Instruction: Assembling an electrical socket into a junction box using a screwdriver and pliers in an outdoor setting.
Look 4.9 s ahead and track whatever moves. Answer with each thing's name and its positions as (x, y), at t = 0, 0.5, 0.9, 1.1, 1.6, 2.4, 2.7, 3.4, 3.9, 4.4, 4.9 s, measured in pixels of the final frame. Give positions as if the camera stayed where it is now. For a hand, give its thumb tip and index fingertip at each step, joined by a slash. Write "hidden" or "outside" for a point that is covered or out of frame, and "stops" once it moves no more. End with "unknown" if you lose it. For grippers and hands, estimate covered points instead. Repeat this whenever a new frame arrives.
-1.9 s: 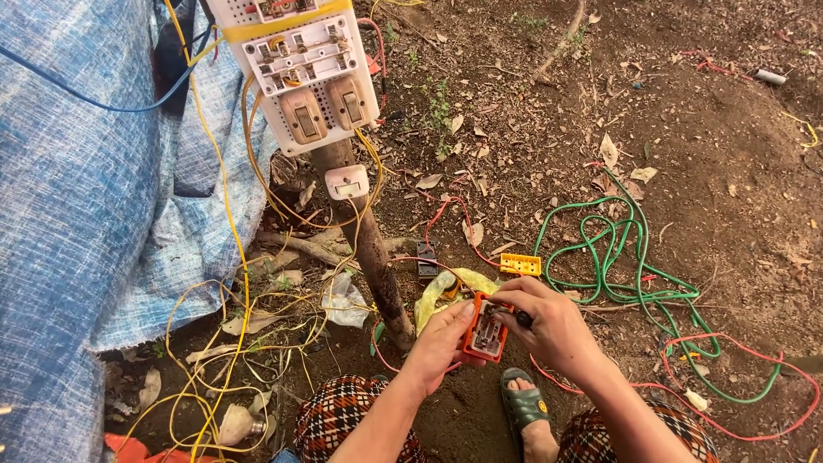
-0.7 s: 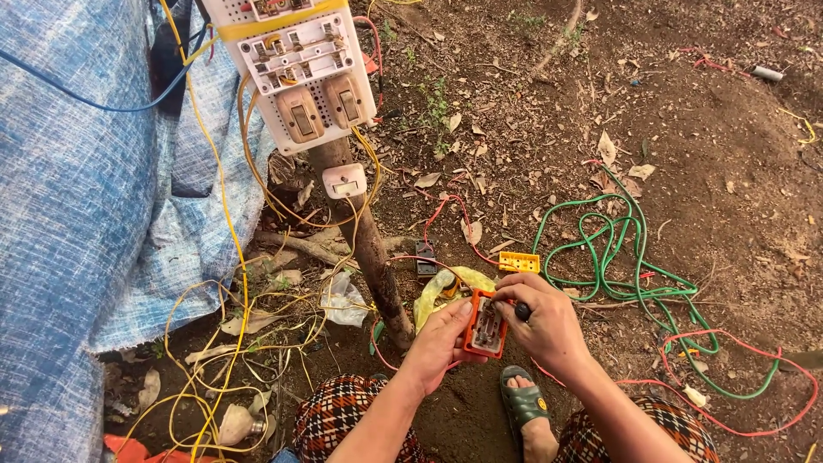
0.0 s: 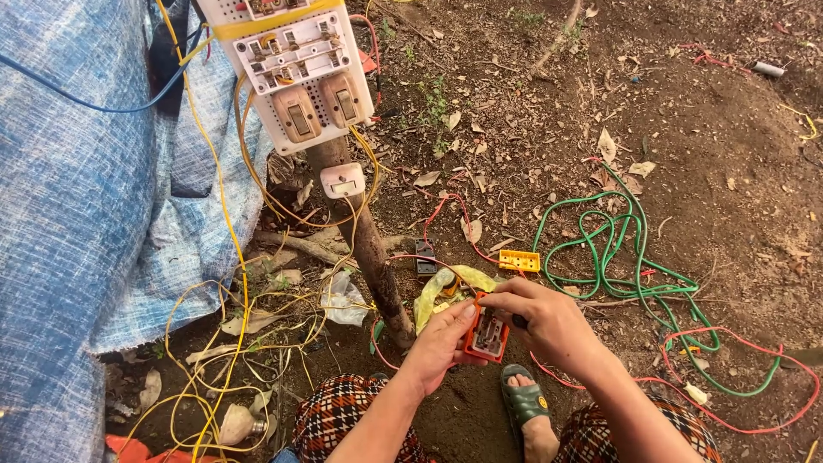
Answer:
orange electrical socket box: (489, 328) (487, 328) (480, 322) (462, 306) (463, 298) (463, 296) (463, 297) (469, 300) (467, 302) (476, 314) (480, 321)
black-handled screwdriver: (517, 319) (519, 319) (523, 314) (527, 307) (517, 310) (513, 312) (512, 312) (519, 314) (517, 315) (531, 301) (522, 308)
left hand: (473, 307)/(486, 301) (463, 300)/(487, 301) (456, 299)/(476, 298) (442, 295)/(452, 287) (442, 293)/(453, 281) (443, 292)/(453, 280) (444, 291)/(454, 281) (454, 293)/(460, 278) (463, 300)/(458, 275) (484, 337)/(471, 284) (489, 353)/(479, 288)
right hand: (506, 316)/(482, 302) (506, 317)/(496, 306) (508, 316)/(501, 300) (502, 309)/(502, 298) (488, 309)/(491, 297) (486, 311)/(492, 303) (485, 311)/(491, 303) (493, 315)/(488, 305) (493, 323)/(489, 313) (500, 303)/(499, 288) (490, 313)/(492, 305)

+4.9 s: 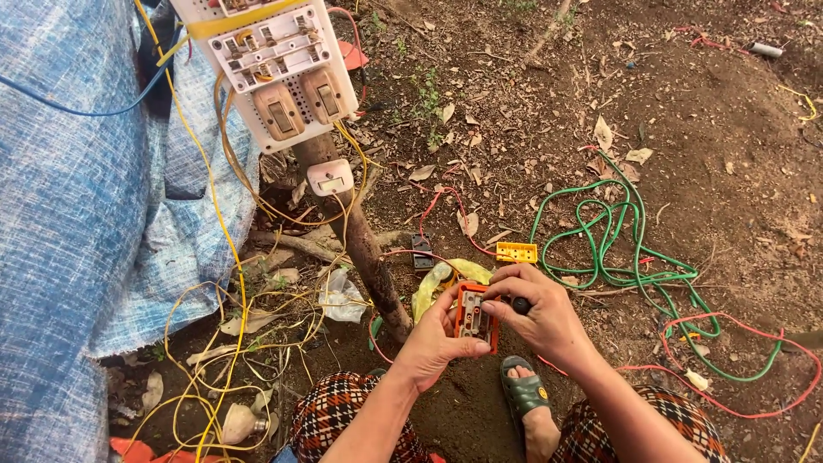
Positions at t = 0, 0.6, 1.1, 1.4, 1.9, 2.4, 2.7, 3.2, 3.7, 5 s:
orange electrical socket box: (476, 318) (472, 317) (449, 320) (442, 352) (456, 372) (458, 376) (458, 379) (462, 382) (455, 376) (464, 325)
left hand: (484, 350)/(475, 284) (486, 349)/(468, 280) (428, 286)/(453, 299) (452, 304)/(471, 313) (474, 333)/(488, 321) (474, 335)/(486, 328) (473, 338)/(484, 332) (475, 340)/(488, 331) (467, 333)/(480, 319) (443, 302)/(462, 297)
right hand: (486, 309)/(487, 301) (486, 310)/(485, 299) (498, 295)/(499, 281) (501, 292)/(503, 282) (484, 304)/(487, 296) (483, 305)/(484, 301) (482, 304)/(485, 303) (481, 301)/(483, 303) (483, 302)/(483, 296) (473, 314)/(470, 307)

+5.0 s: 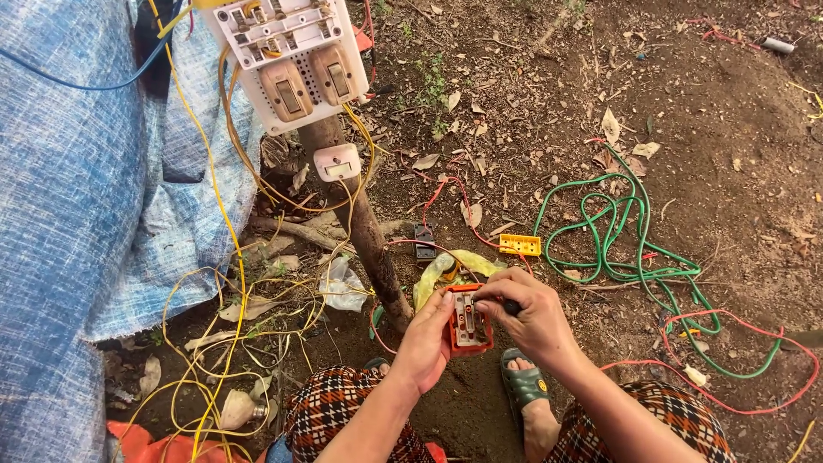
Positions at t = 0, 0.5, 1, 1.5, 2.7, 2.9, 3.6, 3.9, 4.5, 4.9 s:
orange electrical socket box: (468, 319) (470, 320) (469, 317) (473, 319) (468, 316) (468, 319) (447, 311) (424, 320) (432, 397) (434, 392)
black-handled screwdriver: (508, 305) (507, 304) (509, 303) (519, 299) (512, 298) (508, 299) (521, 272) (506, 286) (530, 296) (533, 295)
left hand: (448, 295)/(466, 291) (452, 296)/(470, 293) (480, 344)/(473, 291) (487, 356)/(473, 290) (485, 360)/(469, 288) (481, 356)/(469, 285) (439, 301)/(445, 281) (408, 313)/(419, 286) (408, 392)/(427, 358) (414, 389)/(429, 352)
right hand: (479, 308)/(475, 301) (479, 307)/(480, 298) (481, 308)/(483, 297) (488, 304)/(490, 297) (484, 306)/(491, 307) (481, 305)/(488, 306) (496, 272)/(498, 274) (498, 291)/(497, 286) (528, 296)/(534, 289) (528, 296)/(535, 289)

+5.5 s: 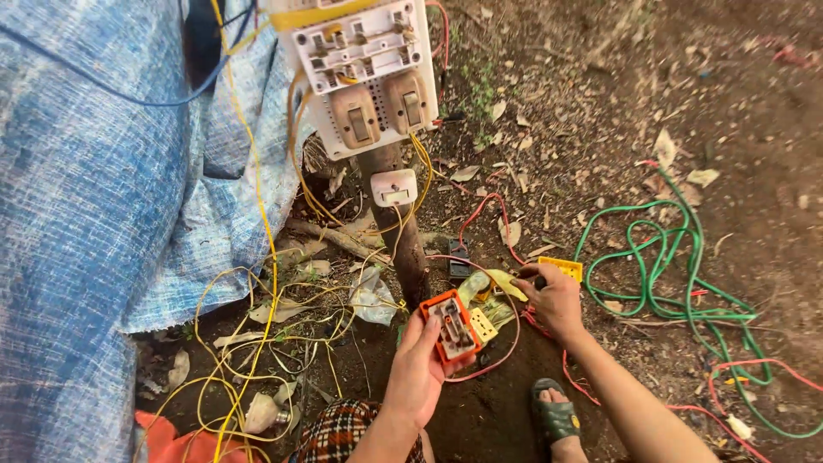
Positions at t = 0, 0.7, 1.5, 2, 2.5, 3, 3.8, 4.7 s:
orange electrical socket box: (450, 327) (452, 344) (453, 366) (459, 364) (460, 362) (454, 363) (448, 337) (467, 313)
black-handled screwdriver: (538, 282) (539, 323) (499, 339) (500, 340) (495, 331) (518, 332) (527, 326) (512, 337)
left hand: (434, 320)/(447, 307) (437, 301)/(461, 321) (456, 336)/(462, 329) (460, 334)/(470, 326) (458, 329)/(466, 343) (457, 335)/(465, 321) (426, 311)/(445, 308) (431, 296)/(461, 288)
right hand: (518, 284)/(522, 272) (515, 327)/(514, 314) (485, 335)/(476, 322) (483, 326)/(483, 314) (481, 317)/(483, 308) (491, 338)/(476, 315) (495, 331)/(495, 319) (480, 340)/(483, 328)

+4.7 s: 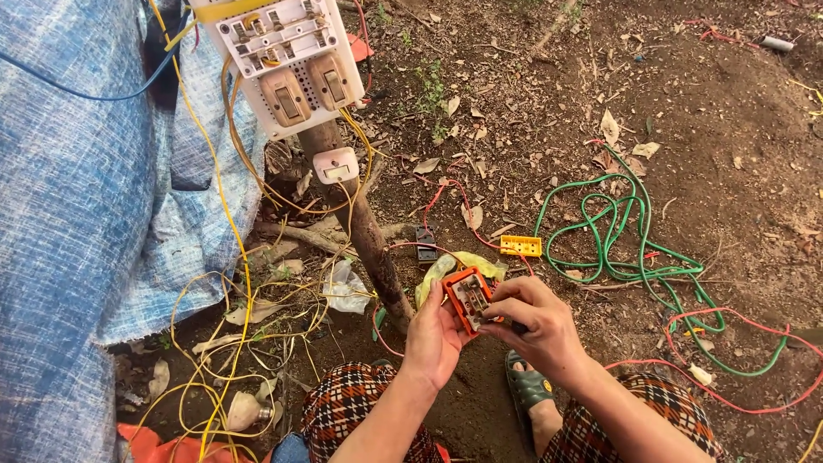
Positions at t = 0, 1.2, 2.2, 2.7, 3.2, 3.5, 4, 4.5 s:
black-handled screwdriver: (516, 325) (518, 325) (531, 317) (506, 332) (540, 298) (547, 297) (524, 308) (526, 310)
left hand: (434, 284)/(464, 277) (453, 291)/(460, 274) (460, 296)/(465, 277) (464, 297)/(467, 276) (459, 294)/(461, 275) (459, 304)/(452, 272) (453, 314)/(452, 278) (454, 315)/(454, 278)
right hand: (483, 328)/(487, 316) (489, 327)/(486, 313) (500, 321)/(498, 307) (486, 337)/(490, 322) (515, 300)/(516, 287) (553, 298)/(539, 280) (520, 314)/(515, 300) (524, 319)/(519, 303)

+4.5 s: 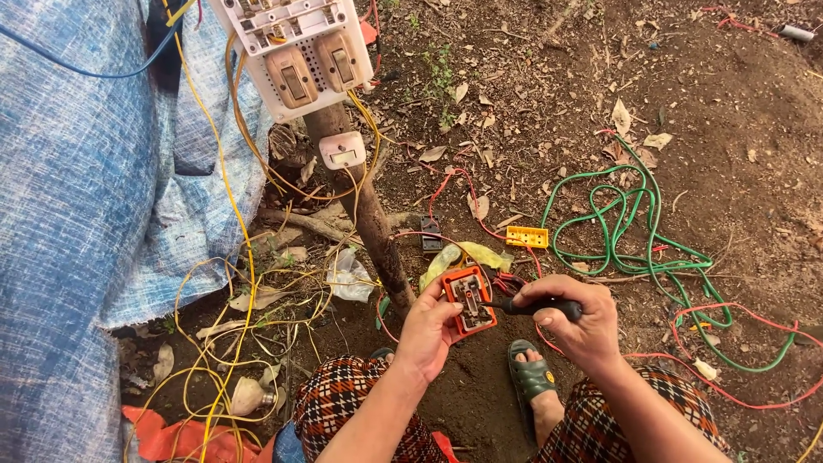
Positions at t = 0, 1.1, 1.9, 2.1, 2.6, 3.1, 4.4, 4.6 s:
black-handled screwdriver: (532, 306) (511, 317) (504, 323) (515, 312) (521, 315) (517, 315) stops
left hand: (457, 309)/(457, 272) (457, 300)/(454, 272) (465, 294)/(459, 275) (463, 292)/(457, 277) (464, 294)/(460, 281) (463, 293)/(458, 278) (453, 285)/(449, 271) (455, 286)/(450, 271)
right hand: (530, 316)/(525, 299) (492, 316)/(487, 304) (487, 320)/(483, 310) (493, 316)/(491, 302) (514, 332)/(511, 310) (504, 342)/(507, 312) (507, 331)/(505, 312) (506, 333)/(504, 309)

